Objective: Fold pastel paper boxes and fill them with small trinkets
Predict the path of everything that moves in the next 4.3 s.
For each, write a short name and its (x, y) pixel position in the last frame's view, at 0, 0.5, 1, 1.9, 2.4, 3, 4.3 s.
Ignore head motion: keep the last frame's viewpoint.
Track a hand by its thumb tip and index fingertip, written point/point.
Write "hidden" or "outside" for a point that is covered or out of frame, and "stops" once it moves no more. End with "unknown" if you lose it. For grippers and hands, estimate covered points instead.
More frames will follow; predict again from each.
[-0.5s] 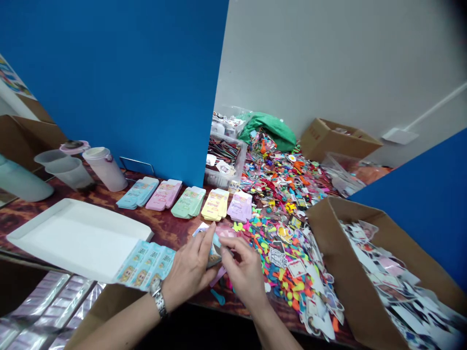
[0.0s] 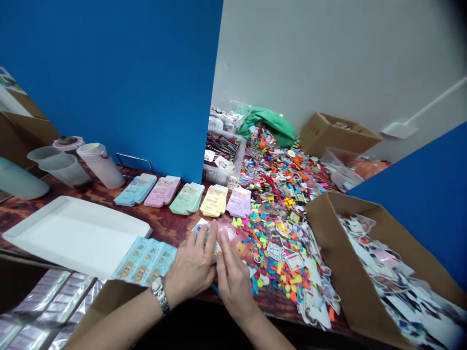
light blue paper box: (216, 248) (204, 245) (197, 233) (197, 235) (196, 238) (206, 246) (219, 249)
left hand: (210, 256)/(216, 222) (215, 258)/(204, 218) (206, 246)/(194, 213) (204, 248)/(194, 215) (203, 251)/(193, 218) (209, 262)/(205, 228) (222, 261)/(216, 232)
right hand: (219, 259)/(219, 234) (220, 249)/(217, 238) (211, 269)/(216, 254) (206, 251)/(210, 231) (213, 235)/(212, 227) (215, 235)/(213, 230) (293, 241)/(293, 233)

